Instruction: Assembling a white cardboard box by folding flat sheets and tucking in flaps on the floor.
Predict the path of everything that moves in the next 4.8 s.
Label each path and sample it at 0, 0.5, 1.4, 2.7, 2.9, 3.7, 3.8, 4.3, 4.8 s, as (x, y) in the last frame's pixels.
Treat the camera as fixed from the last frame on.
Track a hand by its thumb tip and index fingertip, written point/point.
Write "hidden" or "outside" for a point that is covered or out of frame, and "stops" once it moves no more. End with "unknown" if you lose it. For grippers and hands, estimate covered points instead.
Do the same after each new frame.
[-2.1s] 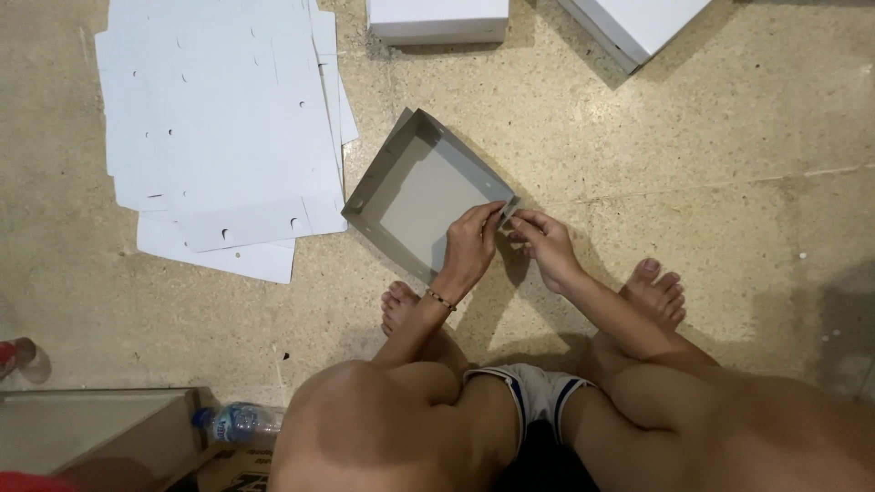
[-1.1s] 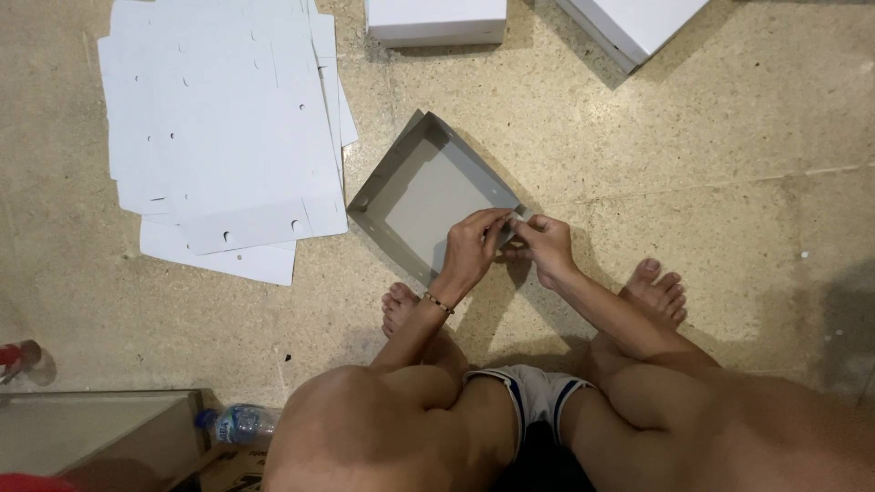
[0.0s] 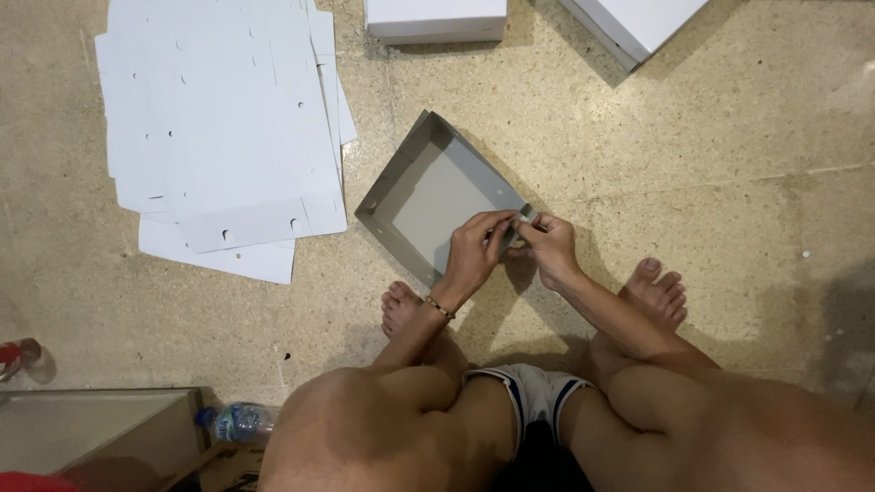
open cardboard box base with grey interior: (442, 201) (443, 201) (443, 201) (486, 162) (483, 160) (475, 170) stops
left hand: (503, 222)/(514, 211) (504, 225)/(515, 212) (504, 227)/(518, 212) (485, 221)/(485, 198) (541, 240)/(529, 206) (518, 226)/(517, 213) (517, 227)/(517, 214) (517, 228)/(517, 220) (522, 230)/(519, 222)
right hand: (514, 223)/(521, 230) (513, 221)/(522, 230) (517, 221)/(526, 228) (548, 223)/(558, 206) (543, 227)/(545, 217) (542, 226)/(534, 227) (544, 226)/(535, 228) (532, 233)/(531, 233) (530, 235)/(535, 240)

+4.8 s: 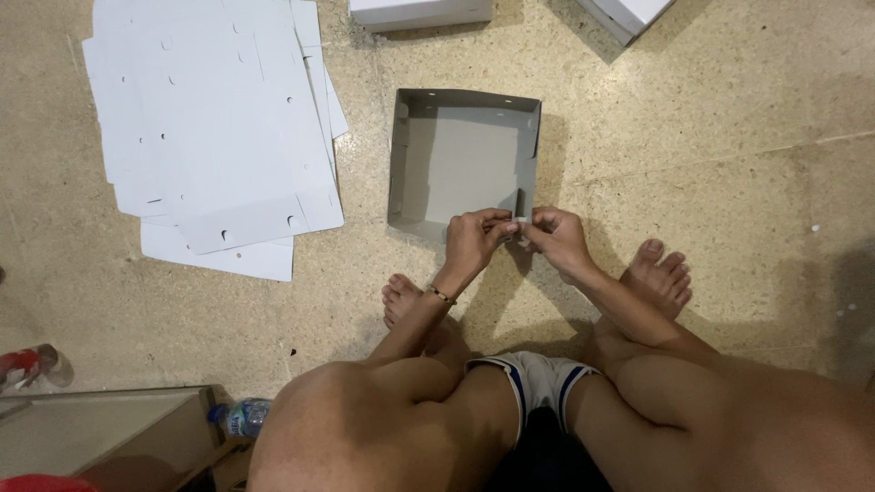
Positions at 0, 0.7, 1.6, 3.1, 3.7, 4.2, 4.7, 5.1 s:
open cardboard box base with grey interior: (462, 165) (447, 171) (477, 176) (482, 152) (538, 120) (518, 118) stops
left hand: (511, 224)/(509, 215) (508, 219)/(508, 213) (387, 132)/(386, 124) (301, 164)/(253, 160) (320, 163)/(280, 141) (351, 105)/(320, 82) (335, 95)/(309, 72) (335, 92)/(309, 70)
right hand: (521, 228)/(526, 233) (525, 226)/(514, 222) (520, 126)/(535, 110) (510, 152)/(544, 106) (579, 149)/(599, 126) outside outside outside

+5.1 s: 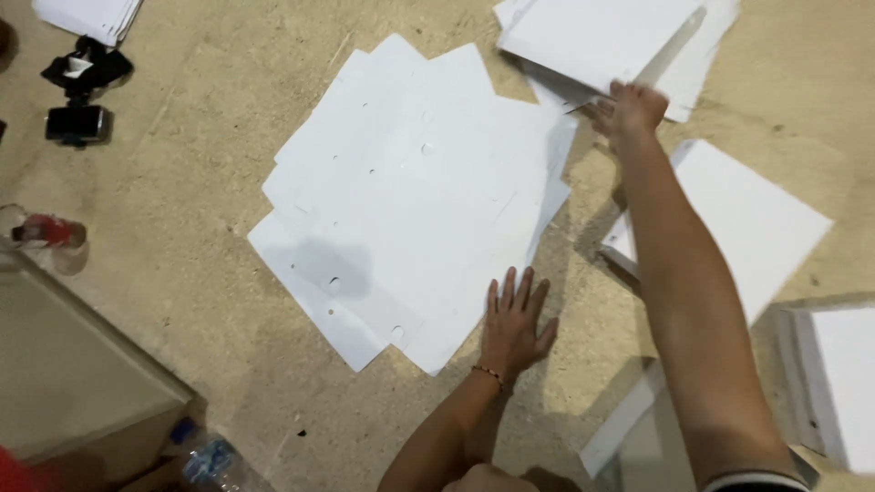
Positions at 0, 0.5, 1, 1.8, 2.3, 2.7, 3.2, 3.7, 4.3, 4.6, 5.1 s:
white and grey cardboard lid sheet: (599, 33) outside hidden hidden hidden hidden hidden hidden hidden hidden hidden
left hand: (556, 320)/(547, 282) (514, 273)/(529, 255) unknown

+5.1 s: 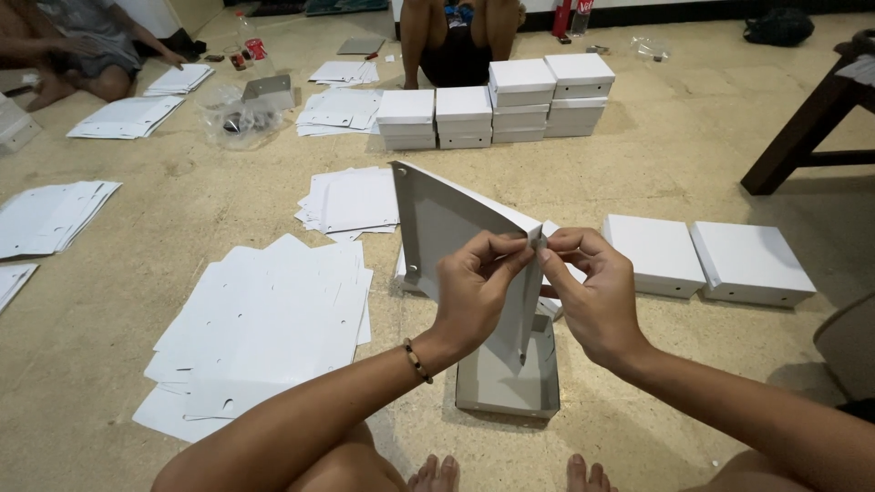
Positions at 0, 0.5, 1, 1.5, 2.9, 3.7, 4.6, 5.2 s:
white and grey cardboard lid sheet: (476, 253) (470, 275) (487, 257) (508, 272) (568, 152) (503, 153) (478, 153) (472, 151)
left hand: (527, 251)/(528, 248) (522, 243)/(528, 222) (515, 226)/(495, 226) (556, 362)/(556, 368) (530, 277)/(549, 252) (540, 266)/(539, 262) (532, 252)/(538, 259) (532, 251)/(536, 251)
right hand: (540, 252)/(538, 251) (530, 272)/(527, 222) (532, 302)/(524, 233) (578, 247)/(596, 179) (538, 262)/(552, 262) (570, 243)/(563, 246) (547, 255)/(547, 248) (542, 261)/(544, 255)

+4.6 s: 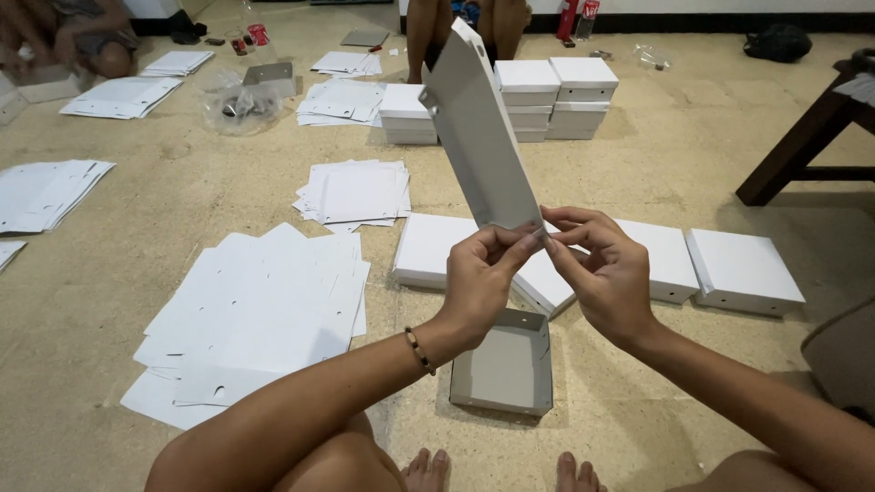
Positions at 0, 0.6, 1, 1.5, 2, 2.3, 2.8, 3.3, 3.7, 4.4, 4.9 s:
white and grey cardboard lid sheet: (481, 137) (475, 135) (468, 145) (443, 176) (439, 184) (429, 188) (430, 188) (436, 181) (447, 180) (471, 183) (478, 195)
left hand: (533, 241)/(538, 248) (532, 240)/(536, 240) (540, 241)/(538, 238) (533, 238)/(535, 237) (534, 245)/(533, 242) (531, 248)/(531, 241) (535, 256)/(535, 229) (537, 260)/(536, 230) (538, 265)/(538, 237) (515, 231)/(527, 221) (532, 254)/(523, 246)
right hand: (548, 244)/(547, 237) (543, 250)/(544, 244) (539, 249)/(539, 245) (543, 245)/(541, 240) (539, 251)/(539, 250) (536, 252)/(536, 248) (544, 244)/(547, 241) (545, 247)/(547, 247) (543, 258)/(549, 260) (535, 252)/(523, 231) (529, 270)/(550, 206)

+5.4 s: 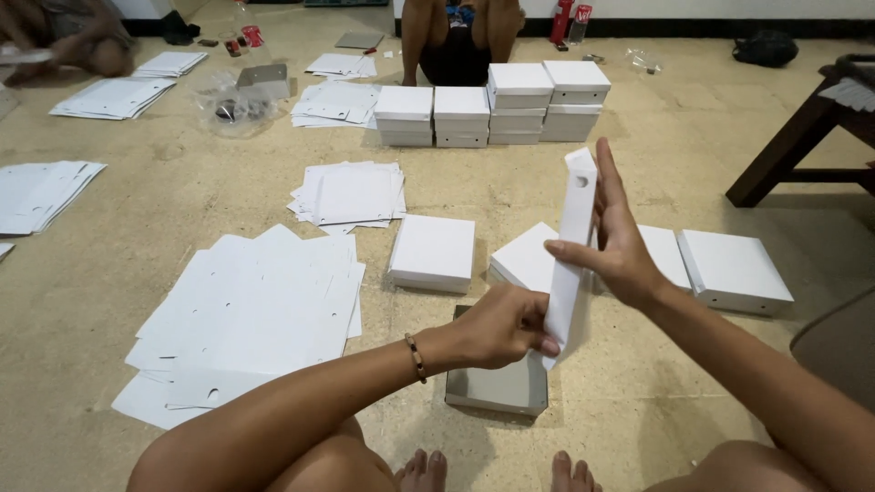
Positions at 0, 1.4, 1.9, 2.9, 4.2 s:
white and grey cardboard lid sheet: (571, 253) (518, 298) (510, 288) (510, 305) (506, 233)
left hand: (556, 351)/(558, 340) (526, 245)/(528, 249) (518, 242)/(511, 237) (526, 251)/(524, 243) (514, 225)/(492, 221)
right hand: (542, 245)/(602, 139) (543, 277)/(517, 221) (529, 252)/(527, 238) (533, 246)/(534, 241) (507, 275)/(509, 234)

